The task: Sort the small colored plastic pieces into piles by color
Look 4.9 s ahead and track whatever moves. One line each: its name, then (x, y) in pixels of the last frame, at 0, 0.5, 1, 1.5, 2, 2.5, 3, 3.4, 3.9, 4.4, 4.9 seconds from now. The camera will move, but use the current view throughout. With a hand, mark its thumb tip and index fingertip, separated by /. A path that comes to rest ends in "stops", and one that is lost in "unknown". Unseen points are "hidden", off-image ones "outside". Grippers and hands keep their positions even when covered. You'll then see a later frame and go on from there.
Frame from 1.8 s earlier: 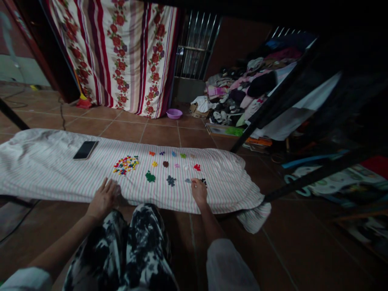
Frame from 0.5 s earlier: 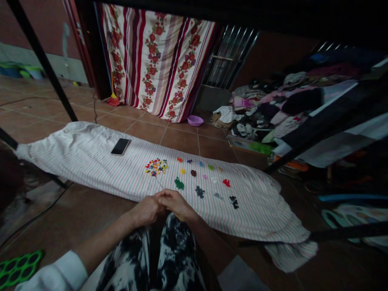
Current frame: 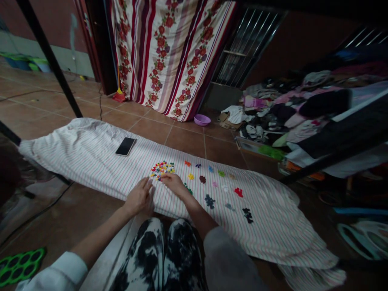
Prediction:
small gray plastic piece: hidden hidden hidden hidden (158, 168) (169, 172) (225, 197) (230, 205) (227, 205) hidden hidden
left hand: (149, 193)/(155, 186) (152, 188)/(148, 177) stops
right hand: (162, 180)/(159, 178) (159, 171)/(157, 171) (160, 171)/(159, 172) (160, 170)/(157, 170) (158, 171)/(157, 171) (170, 174)/(168, 173) (225, 199)/(222, 195) (234, 209)/(228, 204) (227, 207)/(224, 201) (232, 208)/(227, 201) (179, 185)/(175, 183)

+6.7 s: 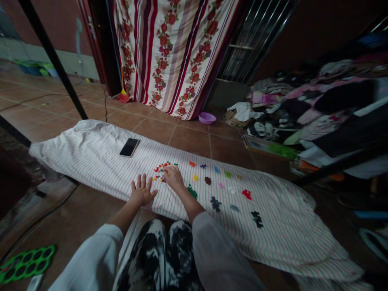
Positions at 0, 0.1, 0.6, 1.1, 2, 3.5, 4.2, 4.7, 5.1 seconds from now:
small gray plastic piece: (164, 170) (169, 170) (204, 185) (235, 211) (238, 212) hidden hidden hidden hidden
small gray plastic piece: hidden hidden hidden hidden hidden (172, 168) (175, 167) (205, 187) (236, 210)
right hand: (166, 172)/(162, 170) (170, 173)/(167, 172) (206, 189)/(202, 185) (239, 215)/(235, 210) (239, 216)/(236, 211) (172, 170)/(170, 171) (176, 172)/(173, 170) (205, 190)/(202, 187) (239, 216)/(235, 210)

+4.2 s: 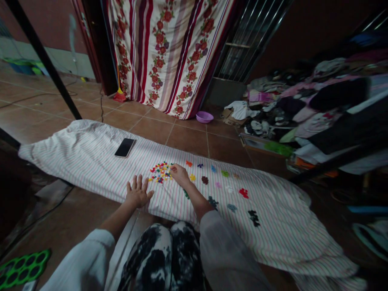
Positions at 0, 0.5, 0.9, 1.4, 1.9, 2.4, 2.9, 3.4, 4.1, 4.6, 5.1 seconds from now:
small gray plastic piece: (171, 167) (201, 187) (233, 210) (237, 212) hidden hidden hidden hidden hidden hidden hidden
small gray plastic piece: hidden hidden hidden hidden hidden hidden hidden (163, 164) (164, 165) (171, 172) (196, 184)
right hand: (172, 172)/(170, 170) (201, 190)/(199, 187) (236, 215)/(232, 209) (240, 217)/(236, 211) (240, 217)/(236, 211) (185, 182)/(181, 181) (165, 168)/(161, 168) (164, 166)/(162, 167) (165, 168)/(164, 167) (172, 175)/(170, 172) (195, 189)/(194, 185)

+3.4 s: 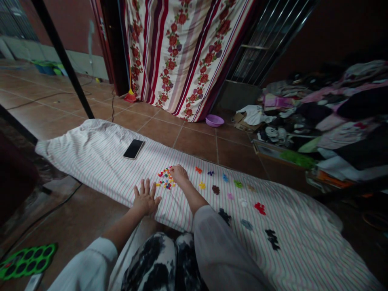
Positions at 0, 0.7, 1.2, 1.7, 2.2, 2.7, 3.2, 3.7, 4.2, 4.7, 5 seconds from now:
small gray plastic piece: (171, 168) (173, 169) (180, 178) (206, 194) (248, 231) (247, 228) hidden hidden hidden hidden hidden
right hand: (172, 171)/(170, 172) (173, 173)/(173, 172) (180, 181)/(179, 178) (206, 199)/(204, 194) (250, 238)/(245, 230) (249, 234)/(250, 225) (249, 233)/(248, 225) (210, 204)/(207, 202) (171, 181)/(167, 181) (168, 179)/(165, 180) (170, 180)/(166, 178)

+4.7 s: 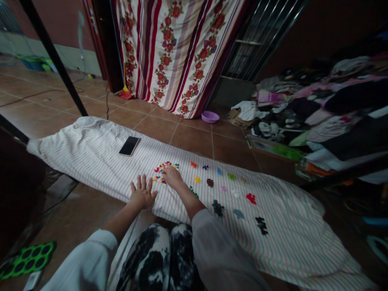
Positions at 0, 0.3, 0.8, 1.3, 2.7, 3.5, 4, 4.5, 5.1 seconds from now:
small light blue plastic piece: (162, 171) (164, 170) (207, 169) (222, 171) hidden hidden hidden hidden hidden
small dark blue plastic piece: hidden hidden hidden hidden hidden hidden (170, 173) (192, 166) (206, 165)
right hand: (164, 174)/(161, 175) (165, 175)/(162, 173) (208, 173)/(205, 170) (223, 171)/(219, 169) (177, 177)/(173, 177) (173, 176)/(171, 176) (171, 177)/(169, 177) (196, 169)/(191, 167) (210, 166)/(203, 164)

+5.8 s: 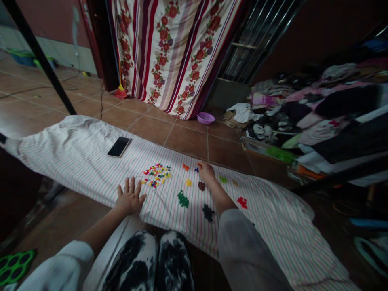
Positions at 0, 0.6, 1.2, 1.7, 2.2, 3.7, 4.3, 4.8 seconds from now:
small dark blue plastic piece: hidden hidden (159, 172) (188, 170) hidden hidden hidden hidden
small red plastic piece: hidden hidden hidden hidden hidden (170, 168) (180, 170) (224, 200)
right hand: (200, 166)/(195, 164) (165, 174)/(163, 176) (160, 175)/(159, 174) (188, 173)/(187, 170) unknown

